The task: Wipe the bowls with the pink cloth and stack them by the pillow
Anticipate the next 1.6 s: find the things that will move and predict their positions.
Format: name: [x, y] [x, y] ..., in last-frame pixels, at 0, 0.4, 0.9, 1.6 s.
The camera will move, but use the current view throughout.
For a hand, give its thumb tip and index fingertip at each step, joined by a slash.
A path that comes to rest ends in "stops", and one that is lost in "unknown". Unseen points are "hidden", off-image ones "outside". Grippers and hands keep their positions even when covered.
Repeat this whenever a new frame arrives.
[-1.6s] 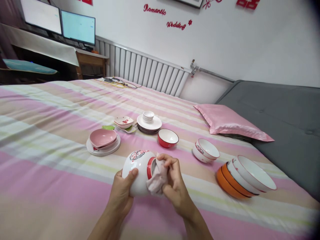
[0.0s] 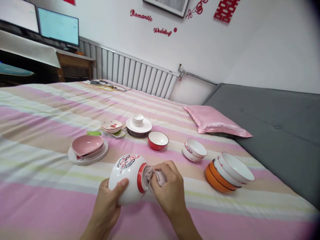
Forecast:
white patterned bowl with red foot: [128, 179] [130, 178] [138, 189] hidden
pale pink cloth: [154, 178] [164, 207] [185, 206] hidden
left hand: [130, 178]/[131, 176] [124, 170]/[127, 164] [135, 192]/[140, 180] unknown
right hand: [158, 177]/[153, 173] [159, 201]/[156, 195] [188, 188]/[180, 180] unknown

